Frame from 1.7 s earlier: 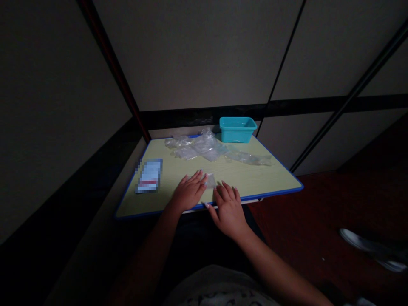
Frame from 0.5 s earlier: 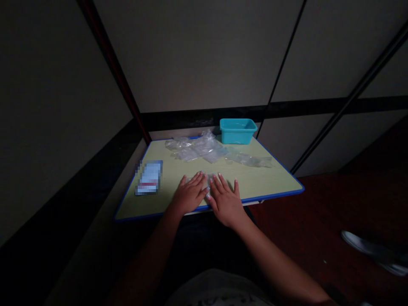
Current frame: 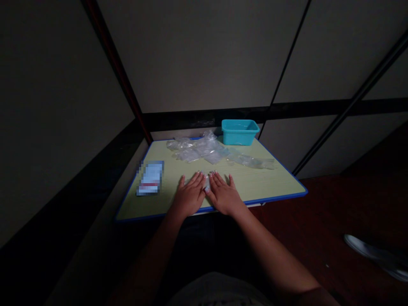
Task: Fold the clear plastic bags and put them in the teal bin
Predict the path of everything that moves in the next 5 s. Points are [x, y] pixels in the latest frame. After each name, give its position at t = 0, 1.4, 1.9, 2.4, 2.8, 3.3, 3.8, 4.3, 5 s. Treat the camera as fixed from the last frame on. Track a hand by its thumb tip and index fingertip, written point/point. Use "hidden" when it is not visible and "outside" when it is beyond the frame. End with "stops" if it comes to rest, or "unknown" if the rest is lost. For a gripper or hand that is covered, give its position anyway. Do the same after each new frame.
folded clear plastic bag: [207, 181] [207, 178] [194, 184] [192, 183] [203, 183] stops
left hand: [204, 189]/[208, 177] [212, 189]/[216, 178] [227, 192]/[217, 177] [221, 189]/[213, 178] [200, 188]/[196, 176] [199, 188]/[193, 176] [195, 187]/[192, 176] stops
right hand: [205, 188]/[209, 176] [206, 200]/[212, 175] [212, 196]/[211, 176] [209, 198]/[212, 176] [204, 201]/[213, 175] [220, 180]/[223, 169] [226, 171]/[221, 176] [219, 175]/[215, 177] [214, 175]/[216, 175]

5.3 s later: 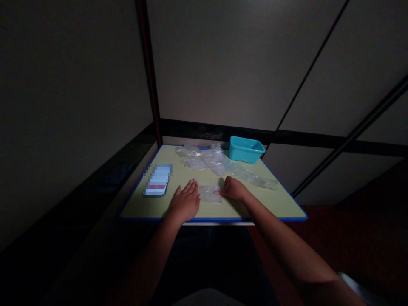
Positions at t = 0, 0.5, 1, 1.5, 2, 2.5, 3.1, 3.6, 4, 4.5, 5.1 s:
folded clear plastic bag: [208, 194] [208, 193] [209, 192] [209, 193] [210, 192] [210, 191] [209, 192] [209, 191] [207, 189] [211, 186] [239, 170]
right hand: [218, 193]/[224, 186] [219, 181]/[227, 180] [221, 180]/[223, 186] [226, 182]/[223, 186] [222, 184]/[220, 185] [218, 186]/[219, 187] [215, 185]/[219, 187] [215, 183]/[216, 187] [215, 181]/[215, 185] [223, 178]/[223, 180] [250, 161]/[249, 164]

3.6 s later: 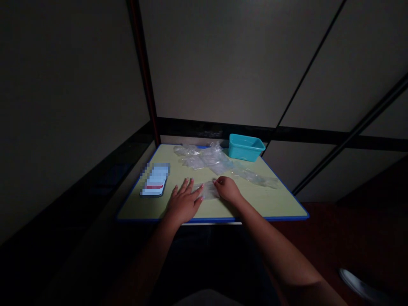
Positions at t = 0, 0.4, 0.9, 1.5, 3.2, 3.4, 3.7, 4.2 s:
folded clear plastic bag: [208, 190] [206, 189] [210, 186] [239, 169] [247, 168] [248, 170] [252, 170] [259, 157]
teal plastic bin: [246, 148] [246, 148] [246, 148] [246, 148] hidden [237, 141] [225, 150] [229, 156]
left hand: [201, 198]/[203, 186] [201, 198]/[203, 186] [202, 198]/[196, 183] [198, 196]/[195, 184] unknown
right hand: [214, 182]/[215, 187] [213, 181]/[214, 184] [222, 177]/[222, 179] [250, 159]/[249, 163] [259, 160]/[256, 164] [262, 159]/[259, 164] [267, 159]/[263, 164] [273, 145]/[272, 151]

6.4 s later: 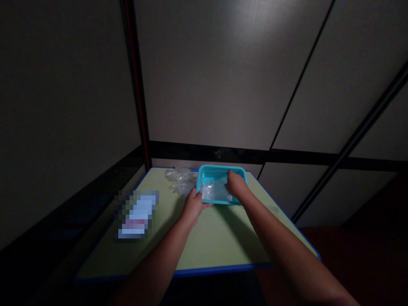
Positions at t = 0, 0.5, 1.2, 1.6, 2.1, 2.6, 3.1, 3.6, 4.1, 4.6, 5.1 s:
right hand: [227, 184]/[228, 175] [223, 191]/[227, 182] [219, 192]/[221, 180] [220, 194]/[216, 198] [221, 193]/[213, 191] [220, 187]/[219, 182] [218, 191]/[216, 185] [216, 188]/[216, 183] [218, 192]/[214, 194] [214, 194]/[206, 196] [215, 193]/[206, 194]

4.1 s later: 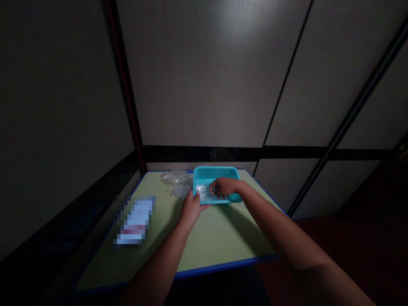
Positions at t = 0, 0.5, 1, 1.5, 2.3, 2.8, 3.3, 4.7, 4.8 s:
teal plastic bin: [217, 185] [217, 186] [217, 185] [217, 185] [220, 177] [235, 170] hidden [238, 171] [238, 171]
left hand: [200, 192]/[201, 188] [201, 192]/[202, 188] [200, 193]/[201, 187] [199, 191]/[200, 188] [196, 185]/[194, 181] [209, 198]/[210, 201] [211, 206]/[211, 206] [193, 203]/[186, 196] [191, 204]/[184, 197]
right hand: [215, 192]/[211, 194] [211, 194]/[203, 196] [212, 193]/[203, 195] [228, 170]/[230, 168] [237, 171]/[237, 174] [247, 166]/[248, 166] unknown

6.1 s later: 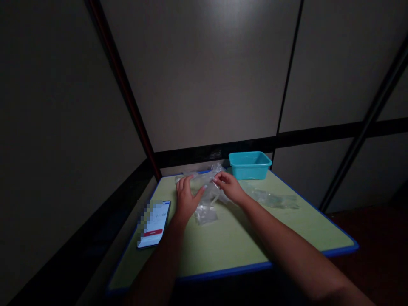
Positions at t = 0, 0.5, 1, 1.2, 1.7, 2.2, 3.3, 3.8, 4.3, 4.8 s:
large crumpled clear plastic bag: [208, 190] [214, 189] [215, 193] [211, 191] [203, 193] [206, 201] [204, 199] [182, 181] [181, 180] [191, 187]
small clear plastic bag: [207, 216] [207, 216] [207, 216] [207, 216] [207, 216] [207, 216] [207, 216] [208, 230] [212, 208] hidden
left hand: [200, 186]/[194, 177] [204, 186]/[199, 182] [208, 189]/[213, 188] [200, 184]/[204, 183] [193, 181]/[197, 180] [197, 182]/[200, 181] [191, 181]/[200, 179] [162, 176]/[167, 166] [162, 177]/[169, 165] [167, 178]/[174, 166]
right hand: [213, 179]/[216, 181] [224, 170]/[227, 172] [225, 172]/[228, 175] [224, 170]/[226, 175] [210, 184]/[212, 189] [215, 180]/[215, 187] [217, 181]/[220, 183] [213, 211]/[215, 216] [207, 208]/[212, 208] [217, 191]/[209, 175]

